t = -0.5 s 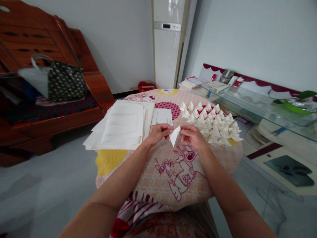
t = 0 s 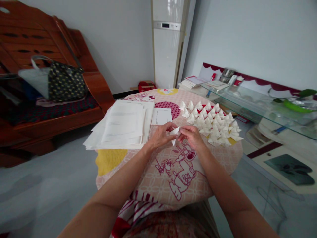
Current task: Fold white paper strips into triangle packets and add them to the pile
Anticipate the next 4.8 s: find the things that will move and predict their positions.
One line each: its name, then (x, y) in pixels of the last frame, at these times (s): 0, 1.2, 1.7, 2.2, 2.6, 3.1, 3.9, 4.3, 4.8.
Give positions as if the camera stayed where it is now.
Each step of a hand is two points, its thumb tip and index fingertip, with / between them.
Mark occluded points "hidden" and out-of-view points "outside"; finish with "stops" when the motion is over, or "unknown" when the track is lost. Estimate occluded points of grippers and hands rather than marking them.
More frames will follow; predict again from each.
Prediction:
folded white paper: (175, 134) (176, 137) (173, 139) (177, 133) (182, 130) (173, 129) (175, 134) stops
left hand: (179, 136)/(176, 129) (176, 131)/(176, 131) (176, 129)/(172, 134) (175, 126)/(172, 133) (175, 128)/(172, 135) (167, 124)/(164, 128) (176, 135)/(174, 132) (175, 132)/(173, 130) (178, 135)/(174, 130)
right hand: (179, 130)/(178, 132) (177, 132)/(178, 134) (176, 130)/(177, 137) (182, 128)/(184, 133) (189, 123)/(188, 126) (183, 130)/(182, 129) (179, 131)/(177, 130) (177, 132)/(176, 131) (178, 131)/(178, 132)

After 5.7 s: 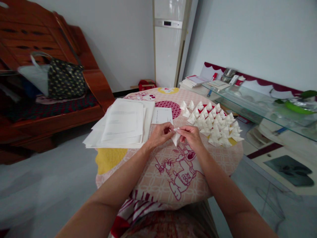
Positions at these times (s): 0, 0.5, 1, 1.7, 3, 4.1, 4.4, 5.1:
left hand: (176, 132)/(173, 133) (177, 133)/(175, 133) (176, 133)/(173, 137) (175, 132)/(172, 136) (175, 139)/(172, 141) (169, 137)/(168, 138) (169, 137)/(169, 138) (167, 140)/(167, 139)
right hand: (177, 130)/(177, 132) (177, 132)/(179, 135) (178, 133)/(181, 135) (179, 129)/(180, 133) (176, 145)/(175, 143) (176, 139)/(176, 139) stops

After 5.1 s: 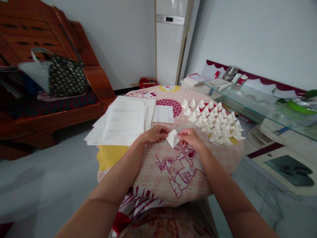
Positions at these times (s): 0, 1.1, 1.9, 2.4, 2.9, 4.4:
left hand: (168, 138)/(167, 137) (172, 135)/(171, 134) (171, 128)/(171, 131) (172, 126)/(173, 130) (173, 128)/(172, 129) (176, 132)/(172, 132)
right hand: (176, 137)/(177, 138) (177, 134)/(177, 134) (176, 138)/(177, 139) (176, 135)/(177, 137) (179, 130)/(179, 129) (177, 131)/(177, 133)

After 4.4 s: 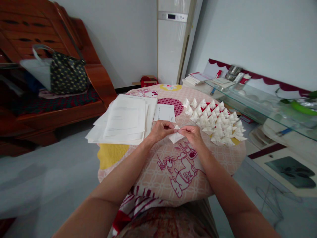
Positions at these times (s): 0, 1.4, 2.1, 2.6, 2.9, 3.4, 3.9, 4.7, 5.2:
folded white paper: (176, 136) (180, 131) (178, 133) (175, 138) (173, 134) (174, 129) (173, 128) (174, 136) (178, 130)
left hand: (177, 131)/(173, 132) (177, 132)/(171, 133) (177, 131)/(172, 133) (177, 129)/(172, 133) (173, 125)/(168, 129) (173, 122)/(167, 128) (172, 121)/(167, 127) (177, 127)/(172, 131) (178, 130)/(170, 135)
right hand: (178, 130)/(178, 133) (183, 128)/(183, 130) (181, 129)/(181, 131) (177, 132)/(178, 135) (177, 131)/(179, 135) (172, 136)/(174, 139) (172, 136)/(175, 141) (176, 130)/(177, 134) (181, 126)/(181, 130)

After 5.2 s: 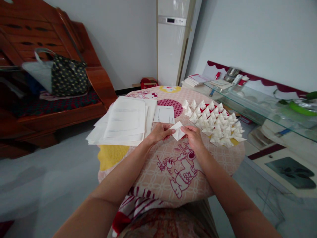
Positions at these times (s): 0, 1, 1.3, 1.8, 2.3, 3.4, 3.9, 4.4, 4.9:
folded white paper: (178, 131) (176, 131) (176, 131) (176, 130) (174, 137) (175, 135) (177, 139) (176, 138) (174, 140)
left hand: (177, 131)/(170, 136) (171, 131)/(170, 126) (172, 131)/(171, 128) (172, 132)/(173, 127) (172, 131)/(173, 126) (173, 136)/(174, 132) (172, 142)/(175, 140) (171, 139)/(174, 140) (167, 140)/(169, 142)
right hand: (180, 127)/(181, 131) (180, 130)/(180, 127) (179, 131)/(180, 130) (180, 130)/(181, 131) (178, 132)/(178, 128) (176, 136)/(177, 135) (176, 137)/(178, 139) (180, 140)/(177, 139) (178, 141)/(177, 143)

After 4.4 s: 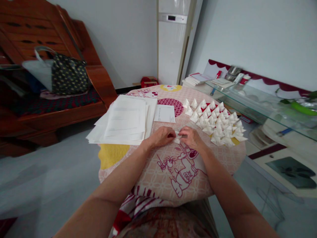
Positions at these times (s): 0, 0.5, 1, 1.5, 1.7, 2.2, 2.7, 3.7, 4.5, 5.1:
left hand: (172, 138)/(175, 139) (167, 139)/(169, 141) (172, 140)/(175, 139) (173, 137)/(171, 140) (174, 137)/(172, 139) (173, 137)/(171, 138) (168, 135)/(165, 136) (167, 134)/(164, 138) (173, 136)/(176, 140) (173, 136)/(176, 139)

